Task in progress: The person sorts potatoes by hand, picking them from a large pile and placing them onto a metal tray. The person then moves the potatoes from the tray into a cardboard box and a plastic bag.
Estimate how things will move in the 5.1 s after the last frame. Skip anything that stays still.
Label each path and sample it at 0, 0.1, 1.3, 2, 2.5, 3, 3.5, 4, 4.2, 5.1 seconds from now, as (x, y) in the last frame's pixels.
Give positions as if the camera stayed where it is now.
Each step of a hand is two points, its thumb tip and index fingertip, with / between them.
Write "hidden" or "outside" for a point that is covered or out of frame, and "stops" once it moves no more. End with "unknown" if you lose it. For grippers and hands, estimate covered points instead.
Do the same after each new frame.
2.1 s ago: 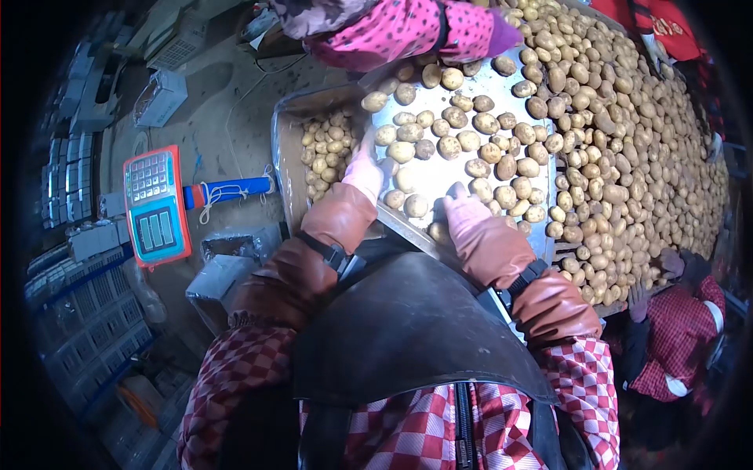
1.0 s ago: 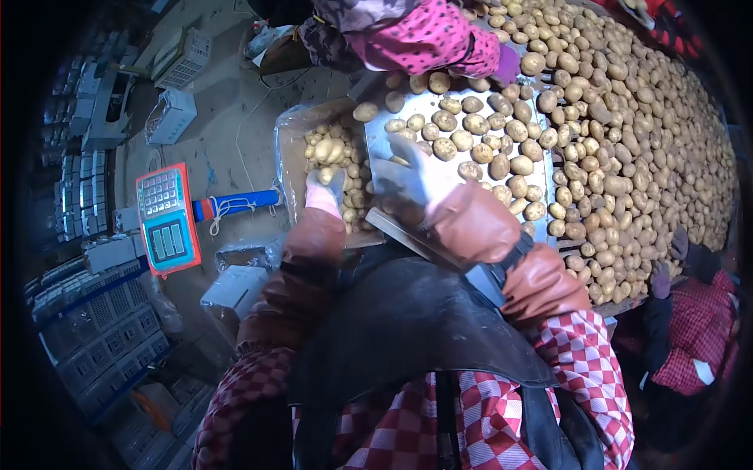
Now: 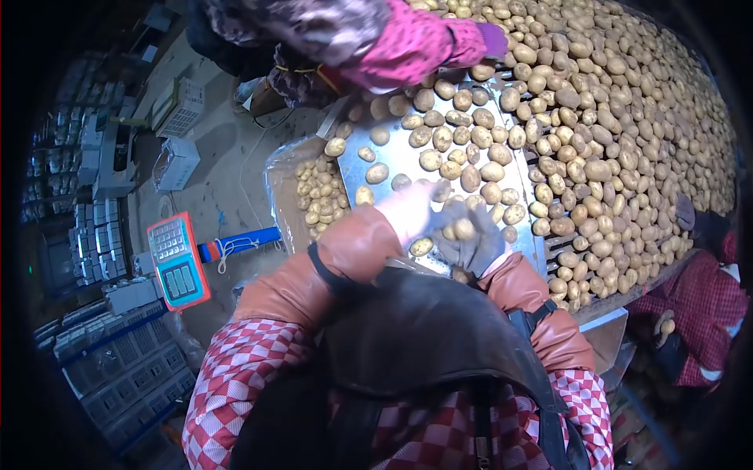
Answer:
handful of yellow potatoes: (459, 229) (463, 238) hidden (501, 198) (537, 211) (531, 239) (333, 217) hidden hidden hidden
left hand: (449, 209)/(442, 189) (418, 157)/(400, 137) (485, 187)/(495, 161) (442, 86)/(438, 71) (505, 131)/(506, 127) (510, 148)/(498, 135) (302, 189)/(301, 180) (475, 143)/(474, 128) (470, 133)/(467, 121) (542, 246)/(548, 224)
right hand: (482, 206)/(452, 207) (469, 217)/(446, 217) (469, 211)/(459, 194) (513, 197)/(503, 189) (558, 222)/(546, 215) (547, 238)/(526, 226) (374, 210)/(359, 206) (540, 280)/(529, 270) (547, 289)/(535, 276) (594, 270)/(583, 252)

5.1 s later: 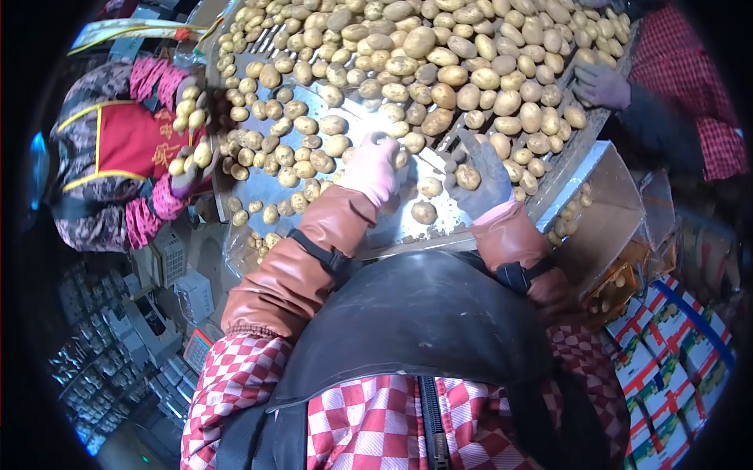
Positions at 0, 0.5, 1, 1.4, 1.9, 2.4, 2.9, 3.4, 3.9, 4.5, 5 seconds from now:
cardboard box of potatoes: (249, 249) (249, 249) (249, 249) (249, 249) (249, 249) (249, 249) (262, 273) (267, 276) (269, 286) (279, 274) (287, 258)
clear plastic liner bag: (233, 264) (233, 264) (233, 264) (233, 264) (233, 264) (233, 264) (246, 275) (256, 282) (269, 289) (278, 279) (282, 265)
brownish potato: (467, 177) (473, 165) (467, 171) (589, 216) hidden hidden hidden hidden hidden hidden hidden
handful of pale potatoes: (398, 153) (423, 148) (402, 162) (372, 195) (342, 197) (255, 271) hidden hidden hidden hidden hidden
handful of oblong yellow potatoes: hidden hidden hidden hidden hidden hidden hidden (388, 167) (356, 210) (324, 257) (288, 300)
left hand: (414, 168)/(404, 143) (430, 166)/(434, 149) (428, 169)/(429, 165) (358, 180)/(387, 177) (322, 181)/(353, 176) (264, 270)/(264, 261) (276, 284)/(278, 277) (292, 298)/(292, 290) (296, 299)/(304, 288) (304, 310)/(309, 302) (314, 315)/(320, 309)
right hand: (491, 143)/(465, 134) (505, 133)/(467, 129) (476, 155)/(466, 141) (625, 209)/(615, 203) (638, 198)/(634, 178) (432, 189)/(432, 169) (382, 185)/(379, 169) (382, 165)/(385, 154) (336, 250)/(324, 247) (300, 256)/(305, 249) (268, 292)/(275, 295)

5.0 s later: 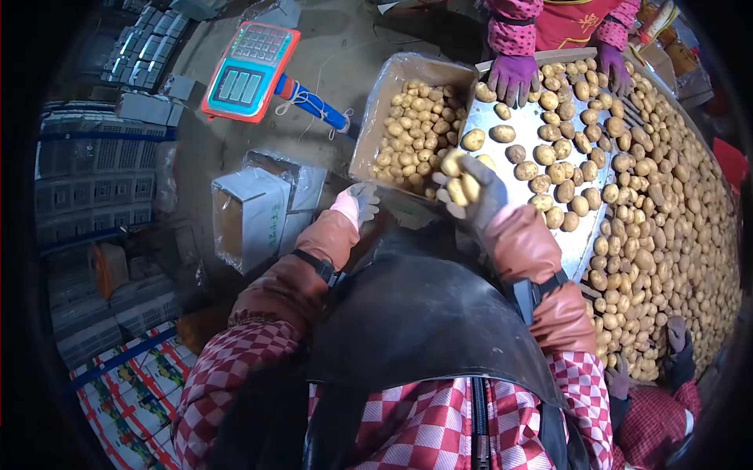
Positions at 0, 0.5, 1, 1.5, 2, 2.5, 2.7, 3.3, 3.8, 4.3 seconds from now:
handful of oblong yellow potatoes: (462, 186) (483, 227) (494, 242) (453, 210) (439, 219) (439, 222) (439, 221) (436, 222) (430, 211) (421, 193)
left hand: (371, 183)/(376, 187) (333, 236)/(342, 234) (372, 204)/(378, 205) (408, 141)/(407, 133) (404, 184)/(411, 171) (410, 146)/(413, 132) (410, 120)/(415, 107) (412, 134)/(413, 133) (412, 136)/(411, 136) (397, 138)/(392, 133)
right hand: (472, 159)/(455, 163) (499, 197)/(469, 205) (511, 217)/(489, 221) (471, 189)/(452, 189) (458, 205)/(442, 203) (455, 211)/(441, 206) (455, 211)/(441, 206) (446, 211)/(437, 205) (438, 200)/(428, 197) (440, 179)/(426, 177)

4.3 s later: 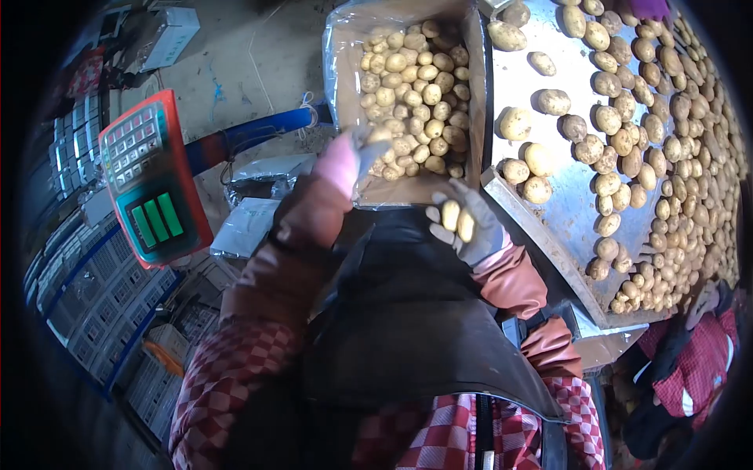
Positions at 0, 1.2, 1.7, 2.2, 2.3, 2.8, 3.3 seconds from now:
clear plastic liner bag: (332, 76) (332, 76) (332, 76) (332, 76) (340, 106) (419, 116) (392, 101)
round yellow potato: hidden (334, 204) (446, 242) (661, 234) (662, 224) hidden hidden
left hand: (392, 144)/(380, 133) (334, 203)/(344, 204) (380, 191)/(404, 195) (366, 175)/(370, 173) (373, 170)/(379, 163) (441, 217)/(451, 221) (368, 154)/(372, 139)
right hand: (477, 195)/(454, 188) (379, 176)/(391, 158) (447, 263)/(436, 222) (650, 232)/(670, 221) (650, 235)/(673, 225) (632, 247)/(648, 221) (626, 247)/(635, 222)

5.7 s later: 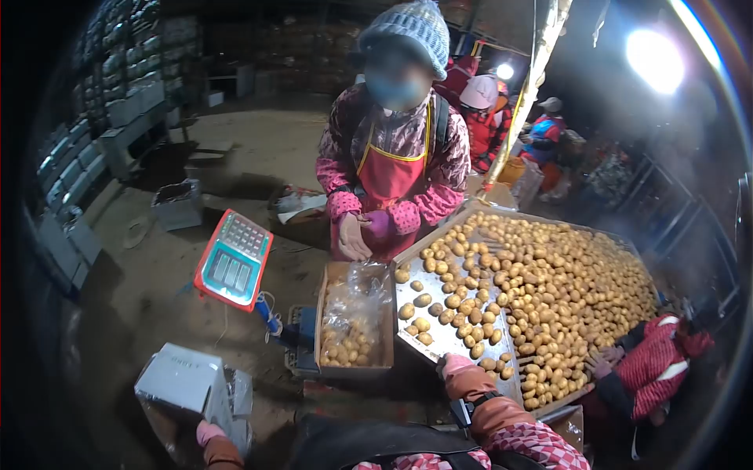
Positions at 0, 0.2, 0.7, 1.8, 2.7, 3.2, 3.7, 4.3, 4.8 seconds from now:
empty white carton with plastic lining: (182, 397) (218, 415) (295, 441) (353, 381) (320, 399) (336, 411) (348, 350) (377, 310) (362, 313)
left hand: (211, 426)/(208, 423) (242, 438)/(237, 437) (305, 456)/(291, 457) (361, 383)/(345, 382) (332, 421)/(317, 422) (351, 418)/(337, 421) (359, 331)/(354, 333) (370, 297)/(364, 277) (345, 331)/(345, 333)
right hand: (445, 368)/(448, 364) (447, 370)/(448, 366) (465, 379)/(465, 376) (491, 391)/(489, 369) (486, 389)/(483, 373) (480, 390)/(490, 368) (483, 391)/(493, 367) stops

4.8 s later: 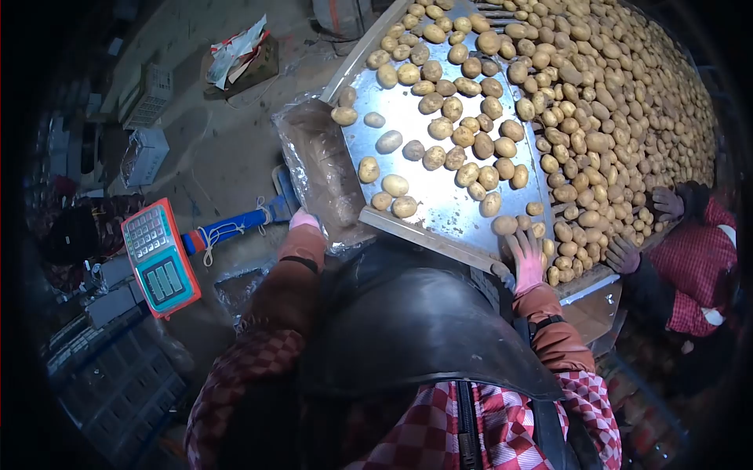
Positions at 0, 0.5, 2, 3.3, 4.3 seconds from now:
empty white carton with plastic lining: (324, 176) (324, 135) stops
left hand: (316, 205)/(319, 203) (409, 154)/(405, 128) (545, 114)/(552, 104) (482, 60)/(476, 55) (513, 129)/(516, 96)
right hand: (501, 265)/(514, 235) (502, 248)/(505, 228) (557, 209)/(566, 198) (570, 190)/(578, 181) (530, 207)/(539, 185)

